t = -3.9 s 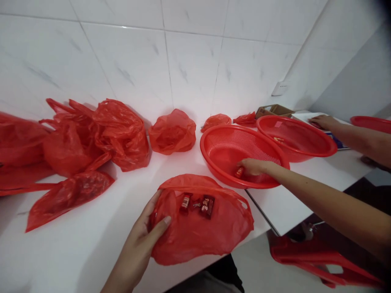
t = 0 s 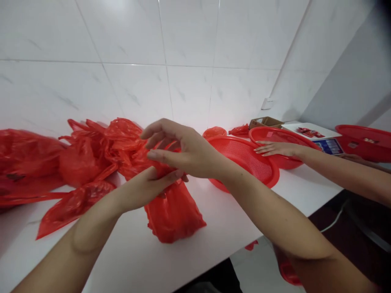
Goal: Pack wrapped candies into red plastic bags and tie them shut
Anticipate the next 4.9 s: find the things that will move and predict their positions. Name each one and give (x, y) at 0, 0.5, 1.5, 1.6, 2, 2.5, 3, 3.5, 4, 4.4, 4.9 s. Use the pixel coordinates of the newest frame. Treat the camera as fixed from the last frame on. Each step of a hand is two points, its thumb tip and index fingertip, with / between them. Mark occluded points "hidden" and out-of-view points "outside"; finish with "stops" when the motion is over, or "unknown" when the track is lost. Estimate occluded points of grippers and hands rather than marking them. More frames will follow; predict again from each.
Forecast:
red plastic bag: (173, 210) (161, 217) (177, 211) (177, 208) (178, 212) (183, 217) (184, 218) (175, 212) (161, 213) (139, 223) (58, 238)
right hand: (148, 156)/(147, 146) (184, 200)/(185, 193) (203, 183)/(200, 191) (209, 181)/(206, 188) (196, 186)/(194, 177) (190, 195)/(191, 197) (191, 194)/(193, 198) (188, 188)/(192, 192) (201, 183)/(201, 189) (199, 188)/(199, 191) (190, 179)/(188, 179)

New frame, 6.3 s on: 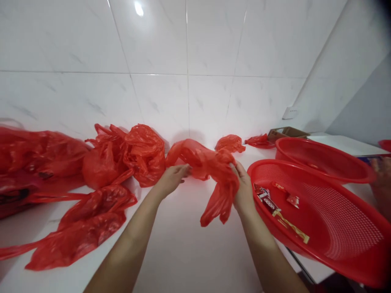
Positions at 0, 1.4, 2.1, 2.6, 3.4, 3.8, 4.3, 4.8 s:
red plastic bag: (217, 175) (189, 234) (184, 218) (185, 231) (240, 273) (236, 255) (227, 255) (221, 252)
handful of red and brown wrapped candies: (263, 193) (263, 193) (263, 193) (263, 193) (260, 192) (240, 207) (203, 234) (218, 254)
left hand: (189, 165)/(191, 167) (157, 221)/(158, 216) (135, 224)/(145, 203) (148, 219)/(152, 216) (191, 240)/(184, 198) (197, 230)/(187, 193) (199, 233)/(179, 195) (187, 228)/(176, 198)
right hand: (229, 165)/(223, 159) (238, 201)/(237, 196) (229, 221)/(215, 207) (238, 239)/(212, 219) (265, 193)/(258, 178) unknown

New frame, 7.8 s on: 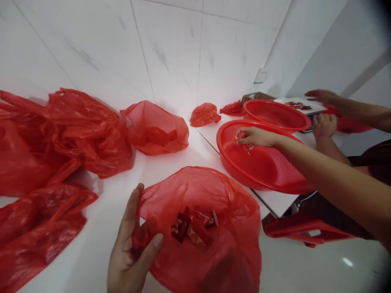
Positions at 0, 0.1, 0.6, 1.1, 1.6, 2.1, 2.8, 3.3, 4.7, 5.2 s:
red plastic bag: (202, 230) (201, 235) (201, 257) (204, 258) outside hidden hidden hidden (138, 230) (153, 211)
handful of red and brown wrapped candies: (203, 221) (203, 221) (203, 221) (203, 221) (202, 232) hidden hidden hidden hidden hidden
left hand: (160, 223)/(135, 191) (162, 226)/(136, 192) (164, 234)/(132, 196) (137, 238)/(116, 213) outside unknown
right hand: (232, 141)/(233, 140) (228, 147)/(226, 145) (251, 191)/(245, 173) (260, 200)/(246, 180) unknown

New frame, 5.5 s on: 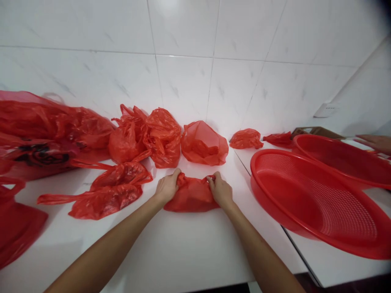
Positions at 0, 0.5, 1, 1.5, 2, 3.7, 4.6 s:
red plastic bag: (192, 195) (194, 194) (191, 189) (196, 195) (116, 220) (111, 211) (111, 211)
red plastic bag: (204, 144) (204, 144) (204, 144) (204, 144) (204, 144) (218, 148) (212, 170)
left hand: (175, 185)/(182, 178) (183, 183)/(181, 178) (171, 184)/(167, 180) (197, 187)/(197, 183) (122, 205)/(121, 202) unknown
right hand: (209, 178)/(212, 180) (208, 179)/(212, 182) (217, 178)/(217, 179) (219, 175)/(217, 178) (219, 177)/(219, 178) (237, 147)/(230, 151) (242, 190)/(246, 193)

